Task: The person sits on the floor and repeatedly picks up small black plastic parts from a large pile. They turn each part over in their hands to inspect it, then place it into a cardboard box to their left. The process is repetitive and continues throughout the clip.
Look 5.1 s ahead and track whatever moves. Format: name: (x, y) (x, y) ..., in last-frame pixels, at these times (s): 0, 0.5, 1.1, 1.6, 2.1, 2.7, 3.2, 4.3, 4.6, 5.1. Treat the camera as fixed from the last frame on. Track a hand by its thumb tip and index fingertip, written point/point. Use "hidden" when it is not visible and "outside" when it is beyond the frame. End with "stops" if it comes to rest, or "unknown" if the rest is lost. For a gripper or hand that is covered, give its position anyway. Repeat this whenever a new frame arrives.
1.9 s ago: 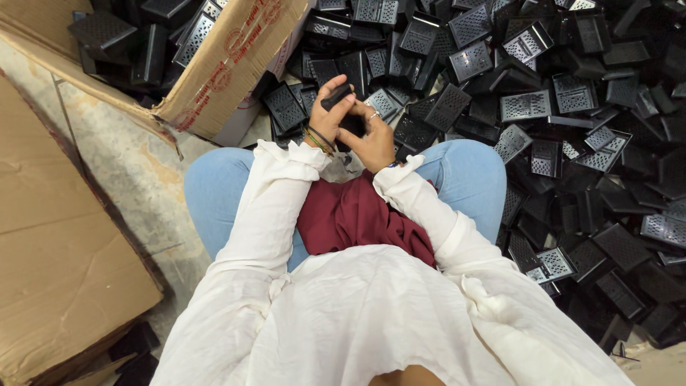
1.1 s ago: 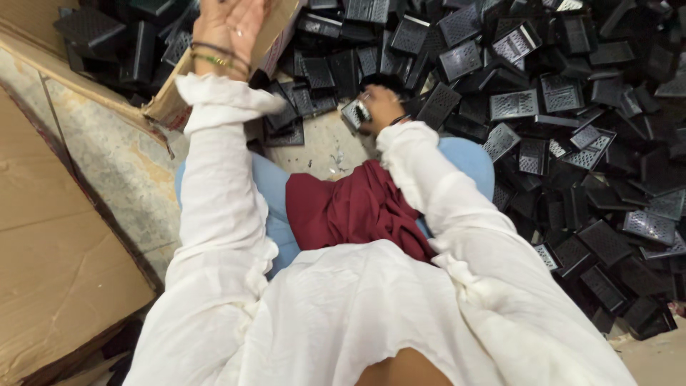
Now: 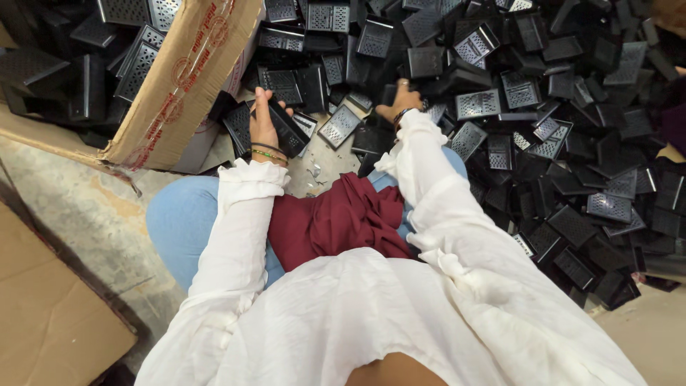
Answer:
black perforated plastic part: (285, 129) (287, 136) (311, 138) (298, 130) (307, 118) (324, 96) (322, 75) hidden hidden hidden
black plastic part: hidden (407, 57) (329, 99) (317, 94) (310, 106) (324, 96) (323, 75) hidden hidden hidden
black perforated plastic case: hidden hidden hidden hidden hidden hidden hidden (348, 92) (323, 101) (311, 109)
left hand: (254, 88)/(269, 91) (272, 90)/(274, 92) (309, 94)/(321, 87) (310, 90)/(312, 71) (320, 115)/(316, 91) (324, 123)/(318, 116) (311, 104)/(297, 102) (326, 102)/(330, 106) (316, 89)/(320, 96) (272, 76)/(314, 73)
right hand: (376, 110)/(403, 77) (387, 70)/(421, 47) (356, 94)/(356, 81) (325, 119)/(330, 89) (318, 131)/(320, 101) (343, 108)/(341, 89) (360, 69)/(353, 63) (351, 96)/(358, 82) (321, 129)/(329, 86) (310, 132)/(317, 101)

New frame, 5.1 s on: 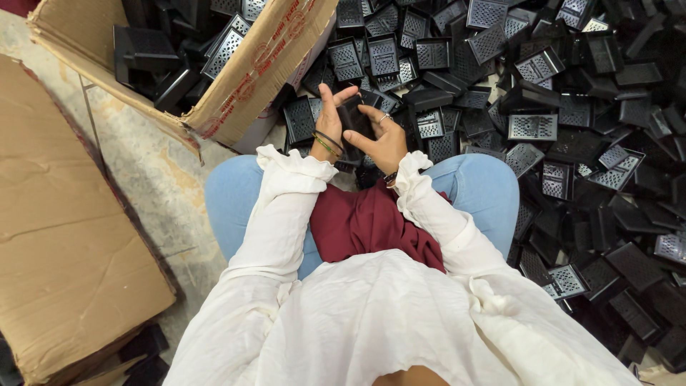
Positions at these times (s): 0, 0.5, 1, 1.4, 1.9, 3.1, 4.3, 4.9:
black perforated plastic case: (353, 116) (347, 121) (244, 26) hidden hidden hidden hidden hidden
black perforated plastic part: hidden hidden (363, 114) (373, 117) (327, 127) (338, 155) (349, 115) (349, 115)
black plastic part: hidden hidden hidden hidden hidden (453, 84) (352, 116) (350, 116)
left hand: (321, 81)/(359, 83) (346, 102)/(346, 80) (216, 16)/(247, 7) (336, 113)/(324, 102) (326, 95)/(318, 90) (350, 139)/(342, 132) (304, 67)/(353, 68) (350, 86)/(352, 68)
right hand: (349, 137)/(359, 110) (354, 138)/(357, 114) (376, 106)/(381, 109) (358, 115)/(363, 112) (393, 121)/(408, 102) (449, 87)/(460, 59) (358, 135)/(365, 114) (365, 130)/(364, 112)

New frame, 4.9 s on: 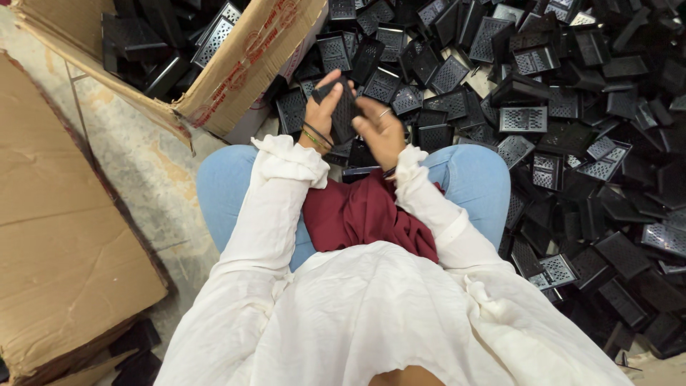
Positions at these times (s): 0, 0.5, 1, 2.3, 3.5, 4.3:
black perforated plastic part: (340, 109) (353, 87) hidden hidden hidden hidden
black plastic part: (340, 109) (354, 87) hidden hidden hidden hidden
black perforated plastic part: hidden hidden (331, 141) (314, 117) (354, 118) (346, 123)
left hand: (340, 80)/(341, 62) (358, 113)/(351, 110) (271, 6)/(276, 10) (297, 92)/(308, 80) (364, 101)/(360, 105) (311, 90)/(351, 88)
right hand: (355, 124)/(354, 106) (380, 106)/(378, 99) (347, 168)/(344, 144) (417, 98)/(434, 91) (356, 138)/(363, 126) (342, 143)/(352, 118)

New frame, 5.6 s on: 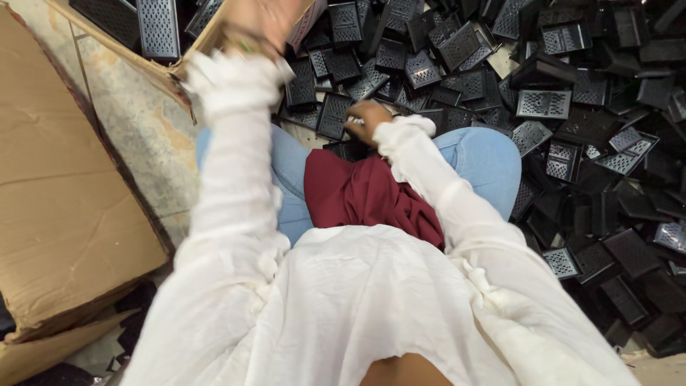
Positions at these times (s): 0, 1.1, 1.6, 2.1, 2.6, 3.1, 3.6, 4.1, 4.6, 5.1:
black perforated plastic part: (334, 115) (326, 81) (343, 106) (344, 129) (343, 166) (352, 151) (361, 105) (358, 81) (364, 84) (365, 88)
black plastic part: hidden hidden hidden hidden outside (435, 79) (382, 88) (358, 81) (364, 84) (365, 88)
right hand: (344, 124)/(344, 111) (432, 85)/(444, 59) (483, 77)/(491, 68) (467, 60)/(483, 49) (479, 36)/outside (430, 93)/(444, 66) (382, 86)/(396, 62) (356, 101)/(367, 73) (359, 103)/(375, 76) (362, 105)/(377, 78)

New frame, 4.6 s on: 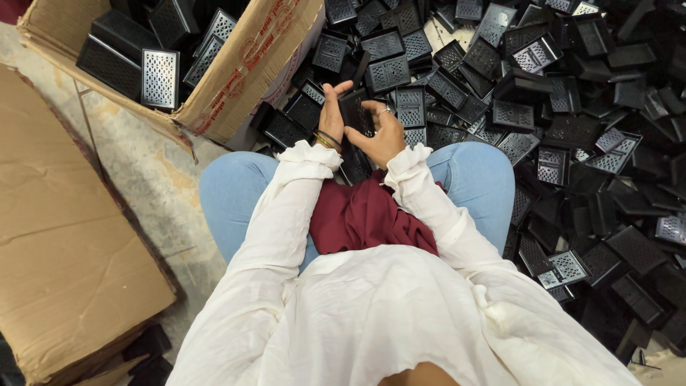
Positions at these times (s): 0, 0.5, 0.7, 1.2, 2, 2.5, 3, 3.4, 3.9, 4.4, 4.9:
black perforated plastic part: (354, 114) (355, 117) (345, 115) (351, 118) (349, 117) (369, 94) hidden hidden hidden hidden hidden
black plastic part: (354, 114) (355, 117) (345, 115) (351, 118) (349, 117) (369, 94) hidden hidden hidden hidden hidden
black perforated plastic part: hidden hidden hidden hidden hidden hidden (348, 125) (348, 125) (352, 125) (348, 145) (346, 132)
black plastic part: hidden hidden hidden hidden hidden hidden hidden (379, 131) (397, 108) (362, 123) (376, 115)
left hand: (323, 79)/(357, 76) (319, 78)/(354, 77) (307, 78)/(348, 75) (316, 76)/(353, 77) (352, 99)/(351, 75) (375, 112)/(369, 111) unknown
right hand: (350, 132)/(363, 106) (353, 133)/(365, 107) (355, 130)/(367, 104) (348, 140)/(357, 111) (358, 133)/(359, 109) (388, 109)/(386, 103) (390, 115)/(398, 103) (384, 156)/(385, 118) (384, 114)/(399, 99) (353, 136)/(363, 116) (366, 125)/(378, 105)

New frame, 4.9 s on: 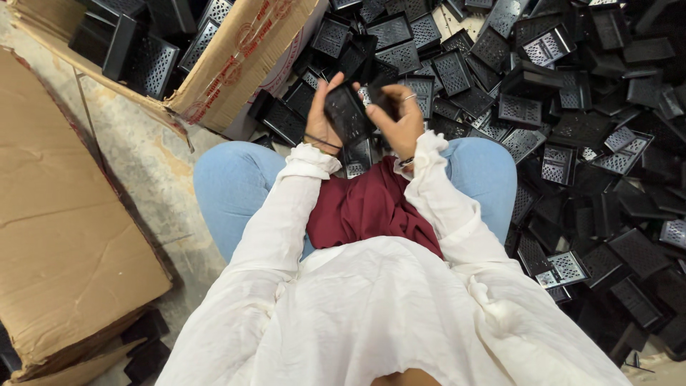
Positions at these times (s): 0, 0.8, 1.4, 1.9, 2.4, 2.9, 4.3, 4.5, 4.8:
black perforated plastic part: (347, 116) (352, 115) (357, 88) (270, 67) (167, 42) stops
black plastic part: (379, 99) (356, 117) (357, 88) hidden hidden hidden hidden hidden hidden
black perforated plastic part: hidden hidden hidden (361, 108) (365, 112) (361, 99) (354, 108) (348, 110) (362, 92)
black plastic part: hidden hidden hidden (387, 120) (387, 120) (391, 117) (360, 116) (351, 115) (361, 92)
left hand: (320, 86)/(341, 71) (338, 90)/(351, 79) (365, 105)/(363, 98) (282, 19)/(289, 35) (363, 102)/(353, 87) (381, 112)/(351, 65) (347, 93)/(351, 73) (347, 90)/(348, 72) (365, 94)/(364, 91)
right hand: (368, 109)/(382, 88) (349, 125)/(356, 104) (385, 104)/(383, 98) (397, 81)/(408, 64) (404, 109)/(401, 96) (380, 128)/(397, 114) (354, 131)/(363, 106) (358, 122)/(359, 104) (384, 109)/(387, 100)

